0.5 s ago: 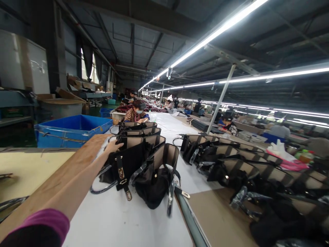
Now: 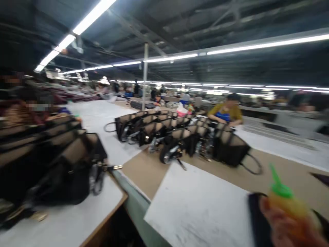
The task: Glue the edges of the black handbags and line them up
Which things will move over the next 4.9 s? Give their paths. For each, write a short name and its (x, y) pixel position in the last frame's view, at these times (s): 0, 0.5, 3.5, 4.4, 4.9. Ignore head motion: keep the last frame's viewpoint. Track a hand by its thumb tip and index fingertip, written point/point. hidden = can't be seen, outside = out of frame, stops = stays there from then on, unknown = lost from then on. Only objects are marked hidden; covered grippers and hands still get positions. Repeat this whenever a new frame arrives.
black handbag with wrapped handles: (259, 216) (259, 216) (250, 240) (271, 223) (247, 220)

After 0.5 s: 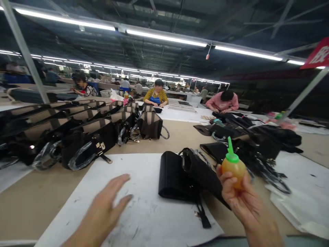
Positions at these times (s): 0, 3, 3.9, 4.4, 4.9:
glue squeeze bottle with green nozzle: (233, 171) (166, 136) (223, 160) (190, 153) (164, 145)
black handbag with wrapped handles: (177, 178) (157, 188) (167, 168) (143, 182) (138, 190)
left hand: (146, 193)/(146, 172) (121, 181)/(119, 179) (172, 151)/(177, 153) (125, 223)/(144, 203) (139, 185)/(144, 177)
right hand: (239, 176)/(224, 164) (169, 133)/(165, 132) (227, 160)/(219, 156) (199, 149)/(185, 145) (170, 138)/(164, 138)

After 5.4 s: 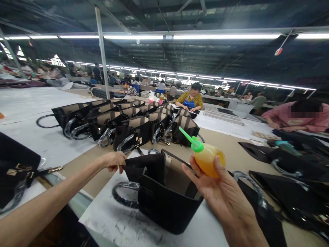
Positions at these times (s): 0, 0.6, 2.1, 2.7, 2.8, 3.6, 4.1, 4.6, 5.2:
glue squeeze bottle with green nozzle: (209, 160) (210, 163) (238, 199) (220, 190) (220, 189) (219, 194) (219, 197) (216, 204) (220, 206)
black handbag with wrapped handles: (164, 192) (169, 192) (127, 219) (130, 221) (130, 220) (132, 218) (132, 221) (131, 225) (132, 227)
left hand: (125, 168)/(126, 171) (170, 174)/(162, 161) (159, 178)/(162, 178) (161, 181)/(164, 183) (161, 181)/(164, 183) (162, 182)/(166, 185) stops
right hand: (216, 157)/(213, 151) (217, 160)/(213, 154) (233, 204)/(236, 187) (216, 194)/(224, 178) (216, 194)/(224, 178) (215, 195)/(222, 181) (215, 197)/(221, 183) (212, 204)/(217, 191) (215, 206)/(222, 192)

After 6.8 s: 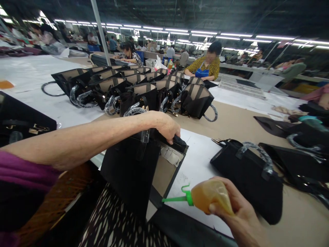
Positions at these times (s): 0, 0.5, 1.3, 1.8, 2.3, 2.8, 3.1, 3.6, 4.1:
glue squeeze bottle with green nozzle: (211, 197) (199, 160) (189, 158) (187, 164) (186, 171) (184, 177) (183, 184) (182, 196) (186, 199)
black handbag with wrapped handles: (144, 172) (139, 144) (135, 153) (127, 164) (124, 172) (122, 174) (121, 176) stops
left hand: (170, 143)/(172, 145) (154, 134)/(158, 130) (151, 140)/(154, 137) (144, 151)/(151, 144) (140, 159)/(149, 149) stops
right hand: (211, 200)/(212, 184) (198, 161)/(206, 152) (186, 158)/(191, 151) (186, 165)/(190, 159) (184, 170)/(187, 165) (183, 176)/(184, 171) (181, 185)/(183, 177) (179, 197)/(182, 187) (184, 198)/(186, 188)

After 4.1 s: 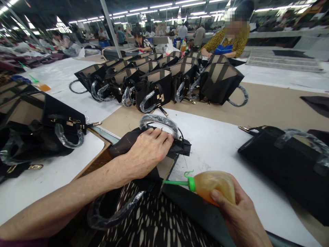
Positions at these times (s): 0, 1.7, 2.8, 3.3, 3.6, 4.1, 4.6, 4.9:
glue squeeze bottle with green nozzle: (214, 188) (207, 175) hidden outside outside outside outside (274, 112)
black handbag with wrapped handles: (145, 163) (147, 159) (157, 133) (184, 120) (179, 140) (186, 148) (189, 151) (191, 155)
left hand: (161, 147)/(169, 138) (157, 144)/(170, 132) (169, 124)/(172, 119) (217, 151)/(214, 150) (203, 191)/(195, 186) (216, 156)/(208, 146) unknown
right hand: (212, 186)/(212, 177) (202, 178)/(211, 167) unknown

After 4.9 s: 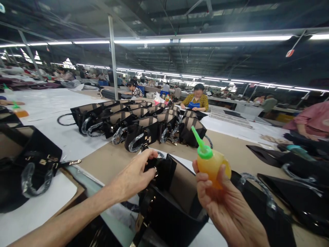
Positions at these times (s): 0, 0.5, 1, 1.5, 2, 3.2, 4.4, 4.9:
glue squeeze bottle with green nozzle: (213, 167) (213, 171) (222, 171) (235, 193) (216, 184) (215, 188) (218, 193) (211, 201)
black handbag with wrapped handles: (172, 199) (173, 200) (176, 198) (137, 205) (140, 203) (142, 203) (142, 206) (141, 206)
left hand: (152, 173)/(160, 160) (176, 174)/(166, 166) (170, 159)/(173, 159) (163, 169)/(165, 169) (165, 176)/(168, 176) (167, 178)/(169, 179) stops
right hand: (216, 169)/(206, 161) (217, 175)/(207, 165) (225, 172)/(212, 164) (231, 193)/(235, 180) (214, 187)/(221, 175) (212, 190)/(219, 179) (213, 193)/(219, 185) (207, 203)/(212, 192)

